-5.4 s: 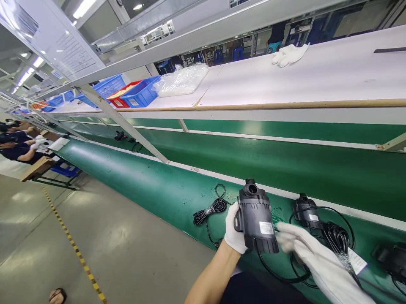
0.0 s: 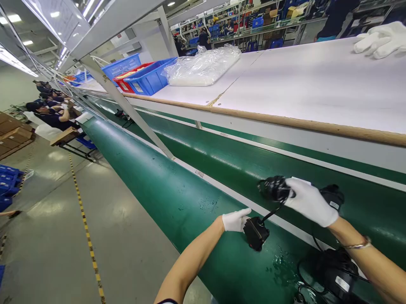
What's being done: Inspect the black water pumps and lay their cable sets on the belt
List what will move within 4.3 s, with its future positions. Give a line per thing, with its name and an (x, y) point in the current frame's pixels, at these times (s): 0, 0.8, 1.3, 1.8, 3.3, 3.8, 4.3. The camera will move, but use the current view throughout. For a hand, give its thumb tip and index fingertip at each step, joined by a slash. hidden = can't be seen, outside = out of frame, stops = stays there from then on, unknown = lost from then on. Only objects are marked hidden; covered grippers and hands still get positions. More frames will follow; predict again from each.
black water pump: (331, 198) (331, 198) (331, 198) hidden (258, 168) (258, 164) (219, 194)
coiled black cable set with control box: (277, 189) (346, 227) (318, 202) (284, 171) (246, 167) stops
black water pump: (336, 272) (336, 272) (336, 272) (336, 272) (286, 219) outside (317, 272)
left hand: (251, 205)/(258, 223) (231, 185)/(253, 215) (251, 211)/(245, 216) (226, 178)/(230, 176) (260, 179)/(256, 177) (263, 173)/(258, 171) (272, 231)/(296, 241)

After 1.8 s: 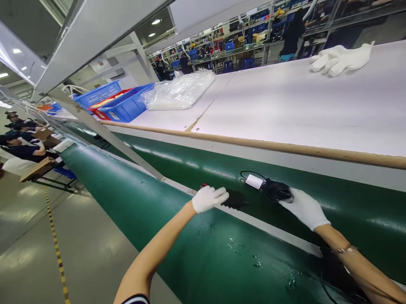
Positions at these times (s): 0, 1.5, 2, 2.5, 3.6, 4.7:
black water pump: hidden (254, 183) (251, 181) (203, 256) stops
coiled black cable set with control box: (277, 191) (237, 190) stops
black water pump: (336, 269) (290, 236) outside outside outside outside
left hand: (221, 198)/(224, 195) (256, 192)/(252, 190) (257, 187)/(252, 184) (278, 260)/(306, 267) outside outside
right hand: (278, 197)/(279, 193) (284, 245)/(288, 244) outside/(400, 295) outside outside unknown

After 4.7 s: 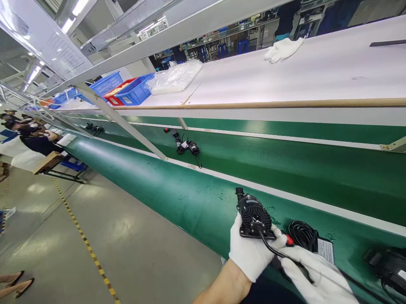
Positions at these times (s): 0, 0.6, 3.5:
black water pump: (254, 216) (253, 214) (269, 234)
left hand: (240, 207)/(266, 220) (241, 208)/(266, 220) (269, 257)/(240, 225)
right hand: (281, 258)/(275, 251) (282, 252)/(274, 249) (264, 249)/(254, 209)

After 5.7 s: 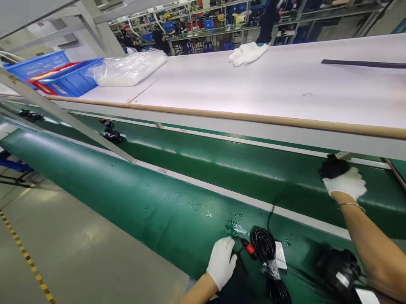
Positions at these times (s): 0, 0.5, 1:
black water pump: (334, 169) (332, 186) (332, 186)
coiled black cable set with control box: (268, 258) (229, 257) (183, 255)
right hand: (320, 171)/(346, 170) (301, 197)/(300, 197) (273, 246)/(267, 235)

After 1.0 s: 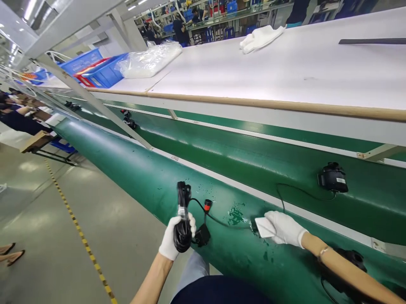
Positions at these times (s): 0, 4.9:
coiled black cable set with control box: (183, 220) (241, 169)
left hand: (184, 217)/(190, 218) (193, 180)/(203, 180)
right hand: (270, 233)/(266, 223) (260, 171)/(255, 167)

